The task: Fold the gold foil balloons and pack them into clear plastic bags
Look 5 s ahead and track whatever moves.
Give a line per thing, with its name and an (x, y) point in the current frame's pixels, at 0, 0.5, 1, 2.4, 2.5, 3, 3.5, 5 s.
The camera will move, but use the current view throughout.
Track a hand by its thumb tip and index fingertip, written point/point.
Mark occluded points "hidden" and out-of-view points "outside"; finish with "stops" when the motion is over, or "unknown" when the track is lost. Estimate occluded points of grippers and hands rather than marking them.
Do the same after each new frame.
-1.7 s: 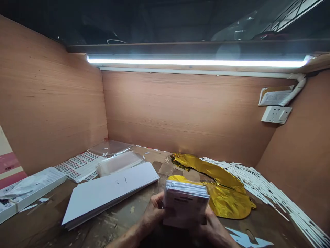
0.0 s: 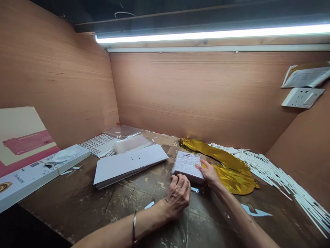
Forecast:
clear bag of stacked white balloon packets: (188, 167) (184, 166) (184, 166) (181, 165) (183, 165) (183, 165) (182, 165) (185, 169)
left hand: (184, 190)/(187, 183) (188, 194)/(185, 192) (189, 208)/(185, 206) (195, 212)/(191, 210) (201, 207)/(194, 206) (191, 174)/(190, 164) (192, 174)/(189, 163) unknown
right hand: (195, 163)/(197, 159) (193, 178)/(185, 171) (191, 174)/(185, 174) (196, 176)/(193, 169) (199, 187)/(197, 175) (204, 200)/(201, 202) (211, 197)/(208, 195) (206, 212)/(208, 215)

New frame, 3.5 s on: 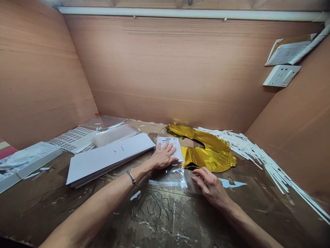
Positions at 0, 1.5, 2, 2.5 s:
right hand: (196, 179)/(193, 177) (191, 193)/(193, 195) unknown

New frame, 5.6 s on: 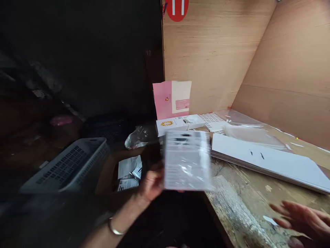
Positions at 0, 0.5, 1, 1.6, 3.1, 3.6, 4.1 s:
left hand: (168, 172)/(172, 163) (162, 156)/(162, 157) unknown

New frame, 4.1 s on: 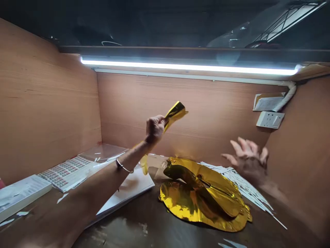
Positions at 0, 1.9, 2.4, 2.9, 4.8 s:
gold foil balloon: (173, 117) (193, 239) (193, 244) outside outside
left hand: (168, 118)/(168, 122) (143, 194)/(148, 190) (151, 204)/(148, 201) (158, 196)/(163, 184) unknown

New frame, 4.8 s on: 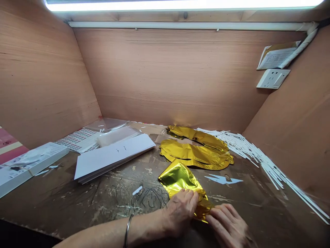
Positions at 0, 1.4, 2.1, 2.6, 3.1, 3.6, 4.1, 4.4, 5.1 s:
gold foil balloon: (185, 185) (172, 181) (179, 177) (180, 175) (184, 174) (172, 164) (167, 171) (168, 171) (181, 160)
white printed packaging card: (117, 153) (117, 153) (117, 153) (117, 153) (117, 153) (117, 153) (117, 153) (118, 151) (124, 145)
right hand: (215, 224)/(204, 220) (177, 174)/(171, 168) (194, 190)/(188, 190) (196, 183)/(192, 178) (192, 179)/(191, 179) (182, 169)/(177, 166) (174, 164)/(178, 169) (175, 165)/(179, 169) (188, 156)/(190, 160)

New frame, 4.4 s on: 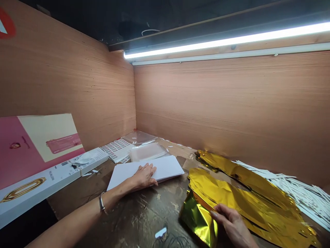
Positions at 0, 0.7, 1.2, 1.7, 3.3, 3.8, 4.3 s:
gold foil balloon: (200, 217) (222, 209) (217, 209) (213, 215) hidden hidden hidden
white printed packaging card: (147, 171) (155, 167) (204, 202) hidden hidden hidden (212, 167)
small clear plastic bag: hidden hidden hidden hidden (146, 153) (161, 154) (181, 155)
left hand: (157, 185)/(156, 172) (161, 176)/(162, 177) (193, 190)/(187, 174) unknown
right hand: (211, 212)/(216, 220) (236, 209)/(237, 215) (224, 213)/(230, 220) (228, 219)/(233, 224) unknown

